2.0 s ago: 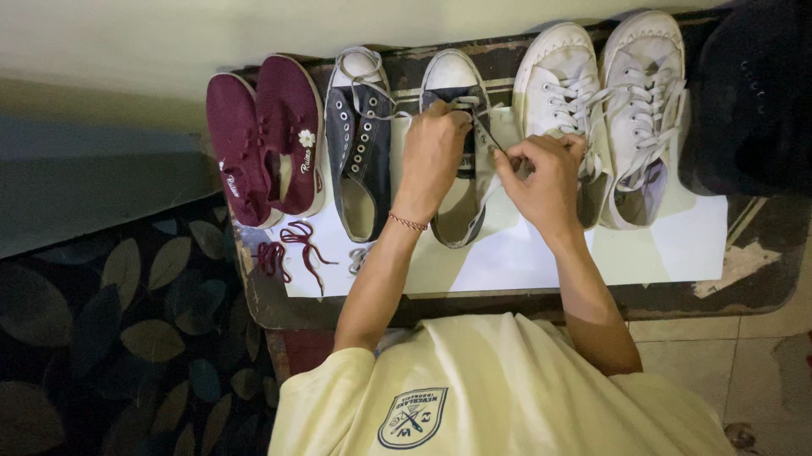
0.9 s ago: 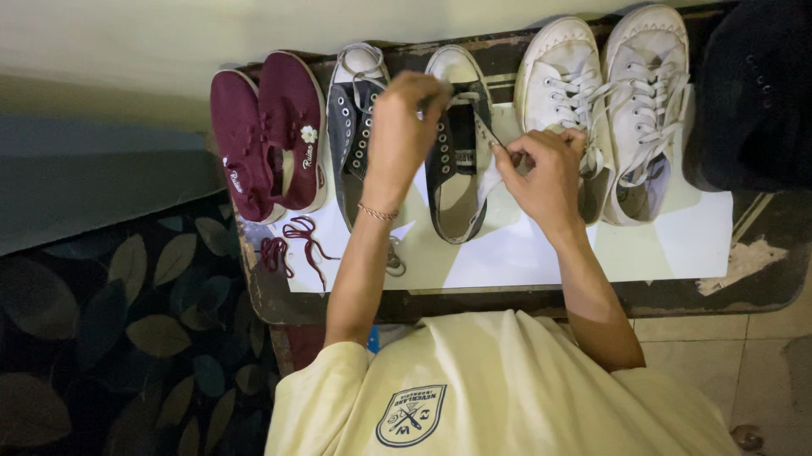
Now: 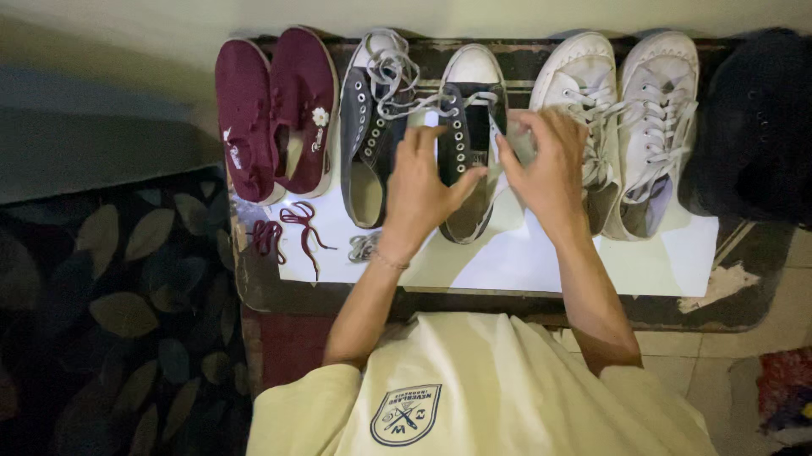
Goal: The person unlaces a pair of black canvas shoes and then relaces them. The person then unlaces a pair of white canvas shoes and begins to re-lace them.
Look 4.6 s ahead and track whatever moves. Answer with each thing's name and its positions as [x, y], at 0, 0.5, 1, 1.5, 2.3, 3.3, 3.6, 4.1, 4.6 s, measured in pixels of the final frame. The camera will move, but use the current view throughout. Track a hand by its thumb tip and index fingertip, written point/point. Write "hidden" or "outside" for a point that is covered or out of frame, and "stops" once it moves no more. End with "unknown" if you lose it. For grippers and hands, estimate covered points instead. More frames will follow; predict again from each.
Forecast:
grey-white shoelace: [425, 99] [433, 102] [450, 107] [454, 107] [456, 107] [452, 107] [452, 107] [457, 109] [466, 116]
left hand: [479, 168]/[441, 131] [449, 176]/[441, 139] [442, 168]/[438, 141] stops
right hand: [500, 141]/[511, 120] [484, 112]/[482, 105] [498, 141]/[503, 137] [484, 130]/[496, 106] [490, 149]/[495, 143] [475, 122]/[475, 108] [470, 129]/[469, 115] [496, 147]/[504, 145] [480, 135]/[484, 123]

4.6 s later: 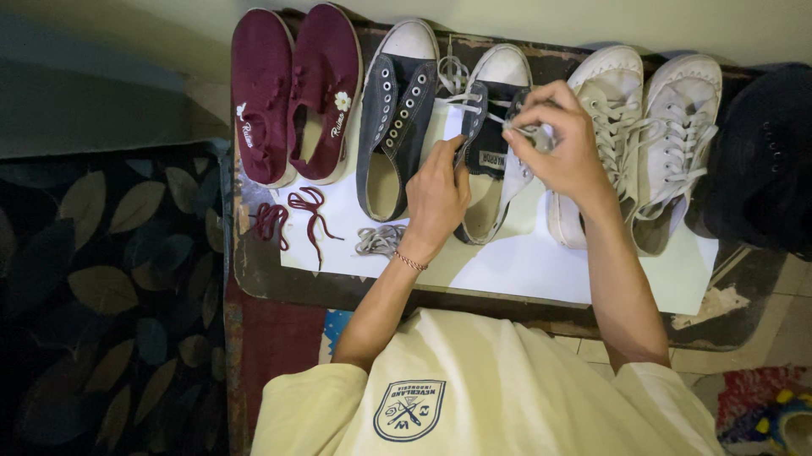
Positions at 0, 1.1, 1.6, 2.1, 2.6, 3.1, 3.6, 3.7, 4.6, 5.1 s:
grey-white shoelace: [505, 117] [520, 108] [537, 97] [493, 100] [515, 93] [475, 95] [525, 99] [531, 99] [530, 93] [538, 93]
right hand: [510, 137]/[516, 125] [538, 126]/[546, 118] [592, 79]/[608, 96] [488, 110]/[495, 97] [538, 94]/[555, 102] [489, 110]/[494, 102] [571, 97]/[581, 110] [581, 95]/[594, 107] [583, 86]/[586, 101] [591, 79]/[595, 82]

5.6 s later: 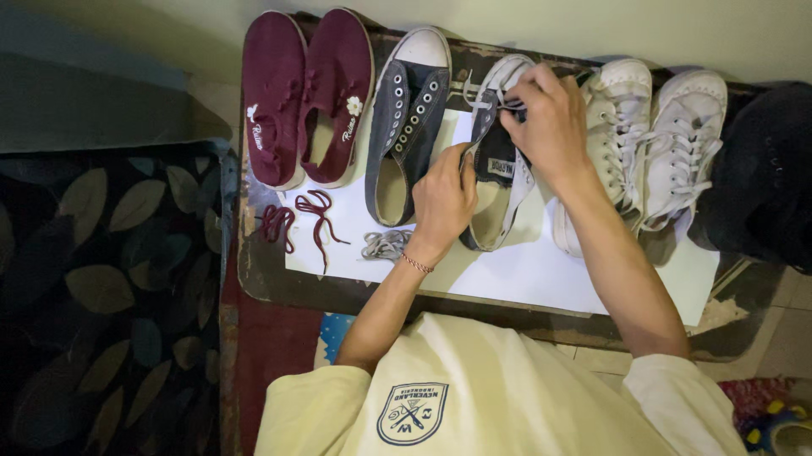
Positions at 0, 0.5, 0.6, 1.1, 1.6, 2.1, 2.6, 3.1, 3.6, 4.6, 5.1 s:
grey-white shoelace: [505, 91] [540, 107] [546, 108] [557, 118] [545, 112] [530, 114] [550, 117] [545, 118] [521, 98] [504, 91] [505, 95]
left hand: [470, 158]/[469, 147] [475, 160]/[470, 143] [484, 161]/[473, 138] [535, 152]/[543, 93] [449, 83]/[447, 75] [419, 75]/[414, 68] [522, 124]/[527, 95] [498, 105]/[490, 97] [478, 52]/[480, 57] [491, 76]/[483, 72] [500, 83]/[502, 52]
right hand: [506, 114]/[512, 103] [548, 114]/[561, 113] [557, 115]/[568, 111] [563, 128]/[575, 122] [566, 150]/[576, 126] [526, 194]/[540, 173] [544, 191]/[554, 182] stops

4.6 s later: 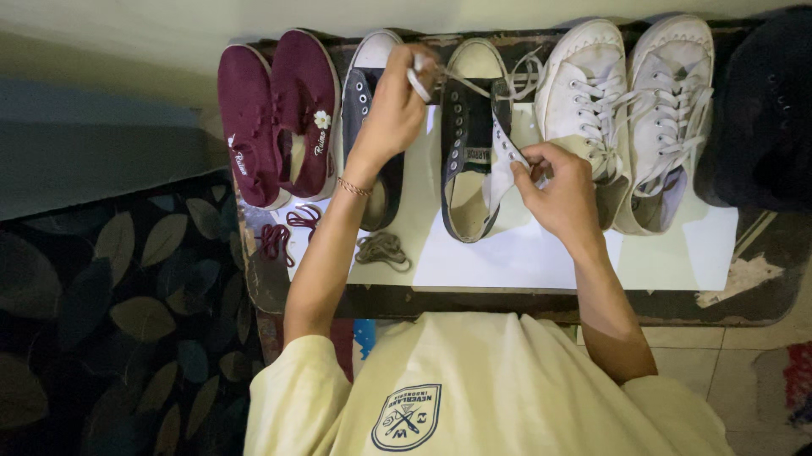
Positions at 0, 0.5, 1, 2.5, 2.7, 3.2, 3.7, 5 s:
black canvas shoe with white toe cap: [475, 141] [473, 141] [473, 143] [470, 138] [468, 142] [457, 146] stops
grey-white shoelace: [450, 79] [448, 83] [451, 111] [428, 111] [420, 115] [412, 117] [458, 101] [453, 197]
left hand: [432, 67]/[426, 64] [441, 72]/[432, 41] [431, 107]/[432, 102] [422, 120]/[419, 106] [418, 128]/[414, 110] [391, 155]/[419, 80] [443, 110]/[483, 104] [462, 214]/[467, 189]
right hand: [515, 166]/[520, 159] [513, 165]/[520, 158] [514, 164]/[520, 156] [498, 144]/[504, 118] [469, 113]/[471, 95] [509, 98]/[510, 93] [530, 121]/[537, 113] [463, 183]/[455, 169]

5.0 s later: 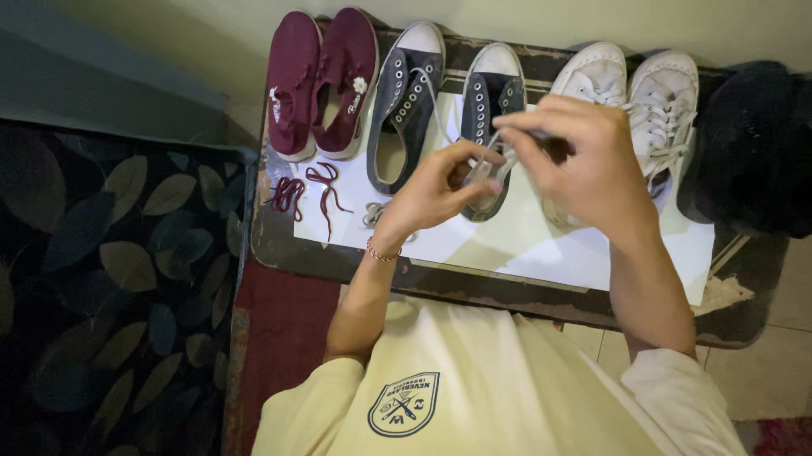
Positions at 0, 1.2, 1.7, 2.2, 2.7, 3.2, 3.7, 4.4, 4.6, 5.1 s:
grey-white shoelace: [488, 162] [464, 168] [479, 159] [442, 175] [485, 178] [439, 167] [477, 184] [428, 163] [473, 189] [455, 196]
left hand: [489, 187]/[492, 171] [450, 142]/[475, 162] [471, 151]/[503, 154] [405, 130]/[430, 145] [500, 194]/[516, 202] [420, 137]/[451, 147] [490, 195]/[511, 203] [431, 146]/[463, 153] [496, 208]/[497, 195] [458, 191]/[492, 177]
right hand: [508, 133]/[504, 119] [526, 198]/[515, 180] [508, 161]/[503, 142] [498, 221]/[487, 204] [513, 164]/[506, 148] [490, 220]/[481, 204] [528, 164]/[516, 145] [490, 221]/[481, 207] [502, 202]/[497, 189] [469, 216]/[472, 203]

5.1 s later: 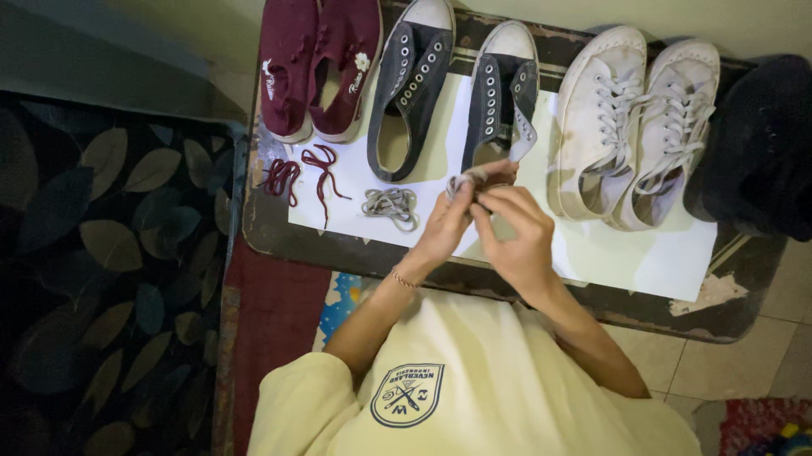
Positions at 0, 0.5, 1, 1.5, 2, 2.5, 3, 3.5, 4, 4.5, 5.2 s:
black canvas shoe with white toe cap: [501, 110] [501, 110] [501, 110] [501, 110] [493, 109] [467, 105] stops
grey-white shoelace: [466, 185] [482, 228] [459, 227] [464, 233] [464, 233] [464, 233] [451, 230] [430, 218] [422, 225] stops
grey-white shoelace: [390, 206] [390, 206] [383, 204] [382, 202] [382, 202] [382, 202] [377, 202] [364, 197] [366, 217] stops
white canvas shoe: [598, 122] [598, 122] [598, 122] [598, 122] [598, 122] [598, 122] [598, 122] [598, 122] [598, 122] [590, 108] [617, 121]
left hand: [467, 179]/[503, 165] [492, 235]/[486, 182] [408, 224]/[399, 203] [417, 225]/[409, 208] [456, 263]/[465, 233] [448, 250]/[445, 225] [397, 226]/[396, 215] [386, 228]/[385, 212] [510, 222]/[516, 208] [580, 185]/[561, 132] [568, 165]/[566, 152]
right hand: [478, 206]/[482, 193] [492, 244]/[497, 238] [465, 235]/[466, 220] [504, 222]/[513, 204] [490, 179]/[501, 141] [483, 167]/[498, 135] [453, 242]/[449, 224] [434, 231]/[442, 209] [557, 209]/[569, 195] [567, 213]/[581, 203] [571, 208]/[580, 200]

